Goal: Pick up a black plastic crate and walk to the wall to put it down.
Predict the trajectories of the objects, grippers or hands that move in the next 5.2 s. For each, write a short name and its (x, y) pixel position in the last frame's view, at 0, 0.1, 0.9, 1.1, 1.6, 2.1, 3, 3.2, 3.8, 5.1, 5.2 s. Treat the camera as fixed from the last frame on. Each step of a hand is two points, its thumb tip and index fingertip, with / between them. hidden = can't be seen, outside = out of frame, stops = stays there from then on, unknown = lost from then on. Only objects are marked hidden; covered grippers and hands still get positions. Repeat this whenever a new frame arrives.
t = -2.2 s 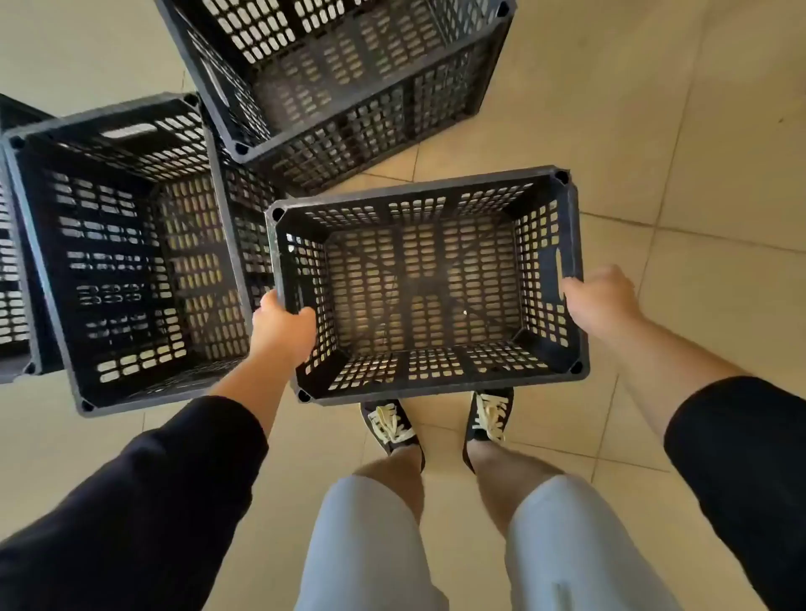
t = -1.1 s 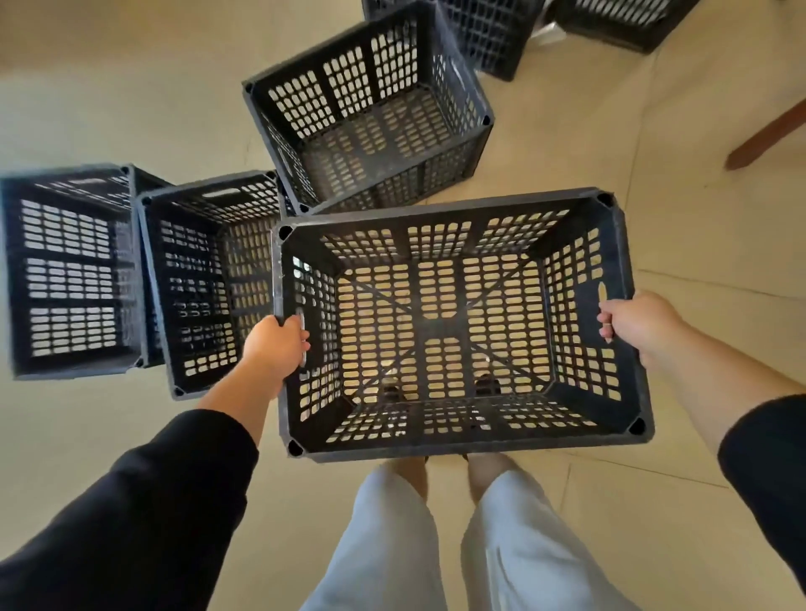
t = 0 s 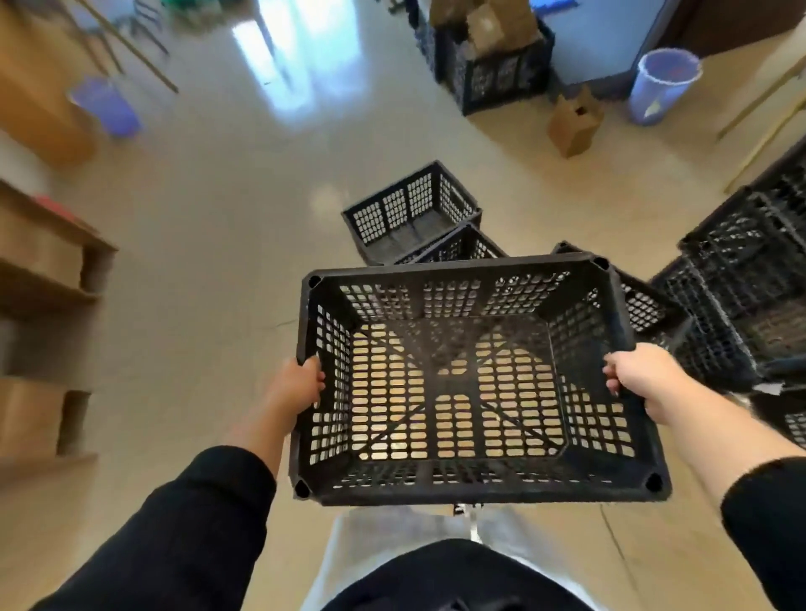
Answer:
black plastic crate: (469, 380) (433, 389) outside outside outside outside outside outside outside outside outside
left hand: (316, 360)/(323, 376) (275, 392)/(284, 410) outside outside outside outside outside outside outside outside outside
right hand: (611, 359)/(604, 368) (563, 345)/(560, 351) (166, 466)/(158, 477) (73, 503)/(61, 516) outside outside outside outside outside outside outside

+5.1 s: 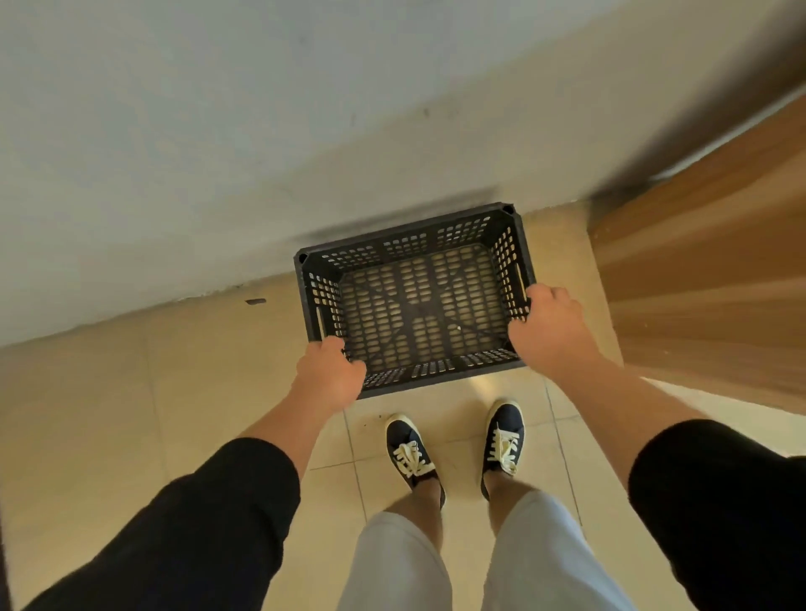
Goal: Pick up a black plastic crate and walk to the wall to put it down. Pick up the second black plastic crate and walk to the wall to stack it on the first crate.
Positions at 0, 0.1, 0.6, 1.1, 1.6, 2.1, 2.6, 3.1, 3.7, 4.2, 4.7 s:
left hand: (356, 358)/(340, 340) (371, 377)/(356, 356) (488, 549)/(474, 444) unknown
right hand: (521, 317)/(530, 292) (535, 342)/(544, 312) outside/(776, 595) unknown

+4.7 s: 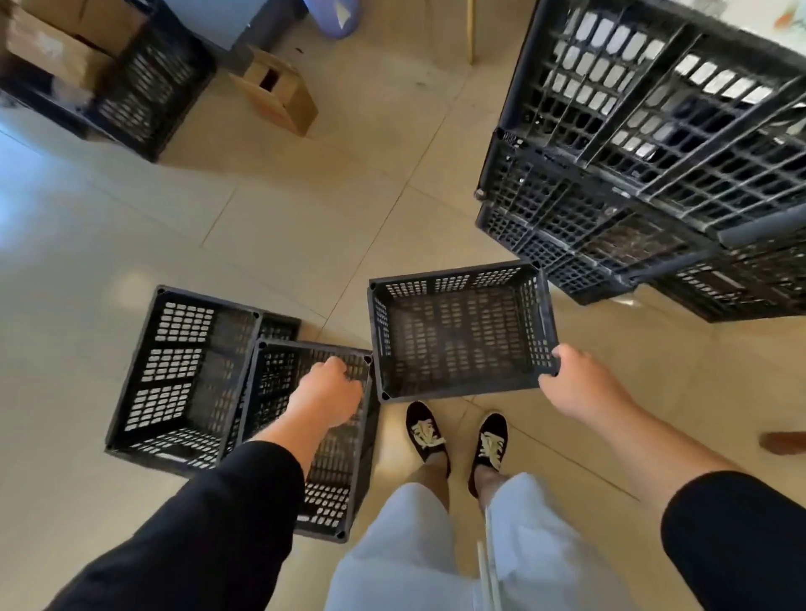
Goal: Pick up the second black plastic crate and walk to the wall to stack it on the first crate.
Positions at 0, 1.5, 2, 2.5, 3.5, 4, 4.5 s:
black plastic crate: (462, 333) (483, 338) (485, 364) (462, 382) outside outside outside
left hand: (355, 381)/(339, 362) (389, 326)/(391, 331) (346, 337)/(351, 353) (263, 446)/(283, 458) outside outside outside

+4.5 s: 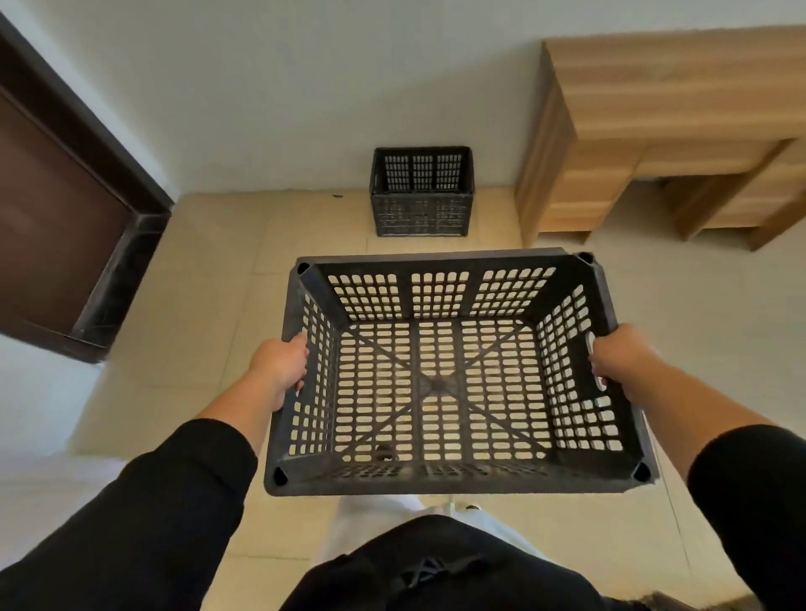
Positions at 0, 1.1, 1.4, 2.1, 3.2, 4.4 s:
black plastic crate: (451, 375) (422, 133) (415, 108) (420, 84) (423, 121) (418, 123)
left hand: (301, 334)/(308, 357) (326, 111)/(331, 124) (325, 96)/(330, 105) (346, 71)/(349, 84) (366, 119)/(368, 126) (363, 121)/(364, 129)
right hand: (590, 352)/(600, 349) (510, 110)/(515, 116) (490, 83)/(497, 91) (485, 67)/(492, 78) (475, 111)/(482, 113) (473, 115)/(475, 115)

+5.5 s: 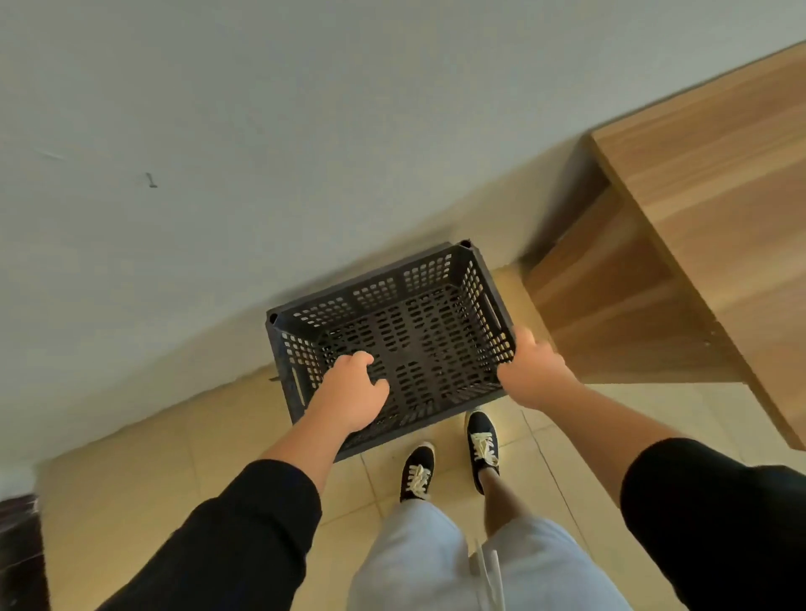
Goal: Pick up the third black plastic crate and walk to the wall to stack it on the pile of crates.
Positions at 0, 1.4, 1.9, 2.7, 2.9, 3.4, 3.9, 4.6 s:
left hand: (385, 375)/(370, 353) outside outside unknown
right hand: (507, 366)/(515, 328) outside unknown

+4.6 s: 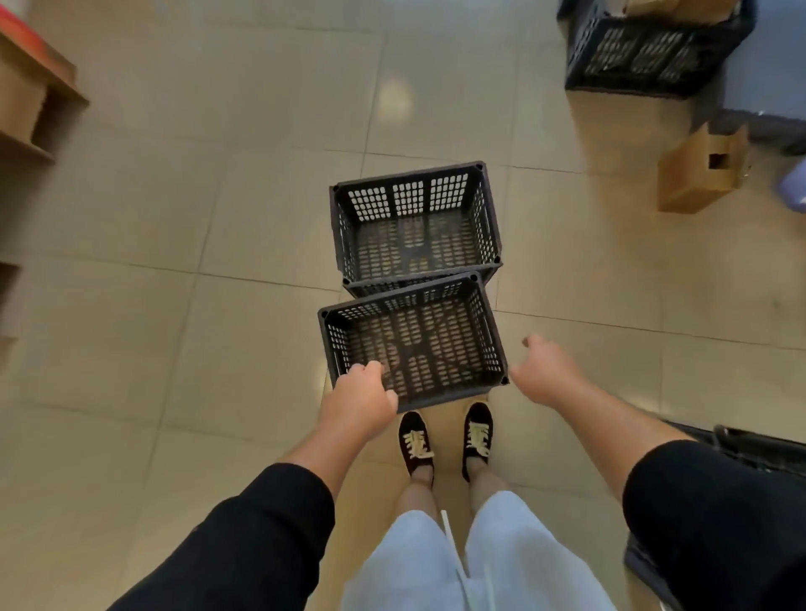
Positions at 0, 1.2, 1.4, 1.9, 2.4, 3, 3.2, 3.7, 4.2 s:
black plastic crate: (413, 344) (415, 345) (416, 344) (414, 367) (373, 386) (217, 444) (140, 521) outside outside
left hand: (389, 386)/(381, 372) (334, 361)/(331, 364) (337, 360)/(337, 365) (304, 385)/(308, 393) (210, 454)/(223, 465) outside outside outside outside
right hand: (515, 364)/(524, 347) (484, 322)/(491, 320) (485, 319)/(488, 320) (499, 323)/(505, 327) (469, 286)/(475, 296) (230, 276)/(253, 268) (97, 353)/(121, 344) outside outside

